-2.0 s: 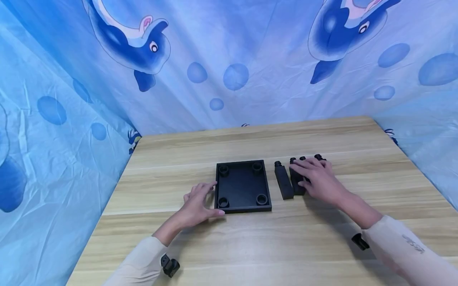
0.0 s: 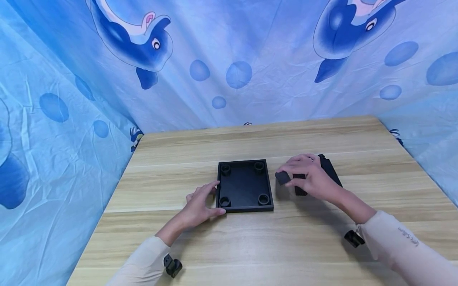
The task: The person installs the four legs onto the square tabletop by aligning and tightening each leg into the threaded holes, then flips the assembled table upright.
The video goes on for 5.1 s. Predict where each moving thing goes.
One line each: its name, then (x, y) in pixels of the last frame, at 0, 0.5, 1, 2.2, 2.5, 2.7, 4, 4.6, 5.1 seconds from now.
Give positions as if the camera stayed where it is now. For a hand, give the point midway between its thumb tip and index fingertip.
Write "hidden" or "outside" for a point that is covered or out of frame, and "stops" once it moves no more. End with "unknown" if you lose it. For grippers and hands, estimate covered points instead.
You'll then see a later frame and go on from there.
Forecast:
black square table leg: (283, 176) (284, 167) (269, 160) (225, 159) stops
right hand: (279, 179) (283, 163) (269, 153) (219, 149) (219, 149) (217, 147) (214, 155) (214, 147) (216, 151)

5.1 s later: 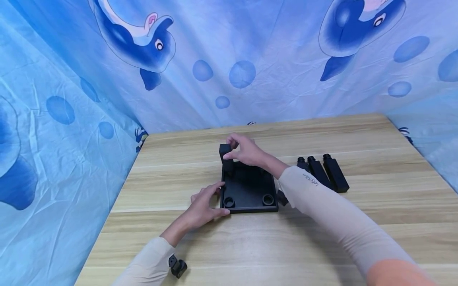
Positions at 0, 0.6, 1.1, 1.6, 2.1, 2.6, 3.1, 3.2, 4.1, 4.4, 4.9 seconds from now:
right hand: (220, 152) (217, 151) (218, 153) (220, 155) (218, 150) (220, 154) (219, 154) (216, 153) (231, 153) (261, 153) (280, 163)

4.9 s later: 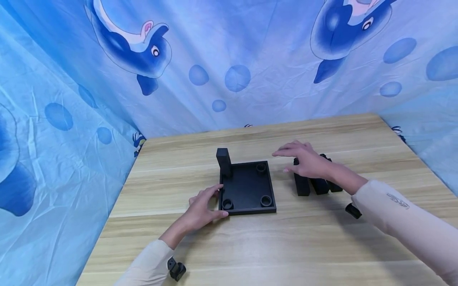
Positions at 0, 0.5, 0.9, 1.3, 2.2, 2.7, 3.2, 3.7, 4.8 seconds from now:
black square table leg: (301, 179) (301, 179) (301, 178) (302, 179) (297, 176) (291, 171) (282, 164) (274, 159) (260, 159)
right hand: (276, 164) (290, 181) (301, 188) (302, 189) (290, 177) (286, 170) (279, 158) (273, 150) (256, 150)

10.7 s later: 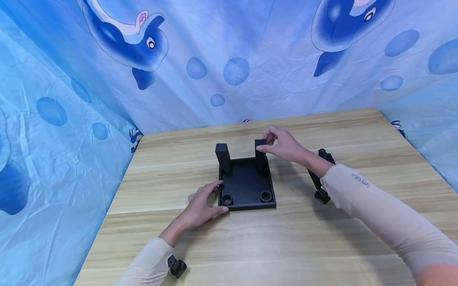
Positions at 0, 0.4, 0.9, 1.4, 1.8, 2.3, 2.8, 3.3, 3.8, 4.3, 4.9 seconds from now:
black square table leg: (316, 173) (316, 173) (316, 173) (316, 173) (316, 173) (316, 173) (315, 172) (315, 173) (311, 174) (303, 164) (286, 171)
right hand: (257, 144) (257, 144) (265, 145) (287, 155) (300, 163) (318, 175) (319, 181) (318, 181) (308, 178) (304, 157) (288, 162)

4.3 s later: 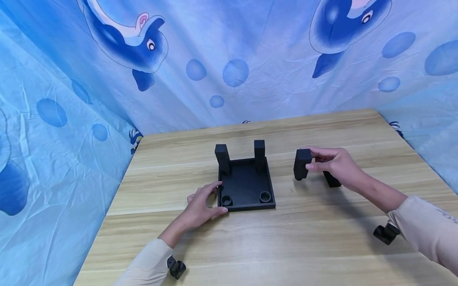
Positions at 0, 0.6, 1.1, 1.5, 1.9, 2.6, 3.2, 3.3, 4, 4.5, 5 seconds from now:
black square table leg: (302, 164) (285, 171) (269, 181) (266, 182) (266, 183) (265, 185) stops
right hand: (303, 157) (287, 163) (267, 173) (265, 174) (265, 174) (257, 180) (256, 182) (257, 183) (263, 186) (261, 184) (259, 181)

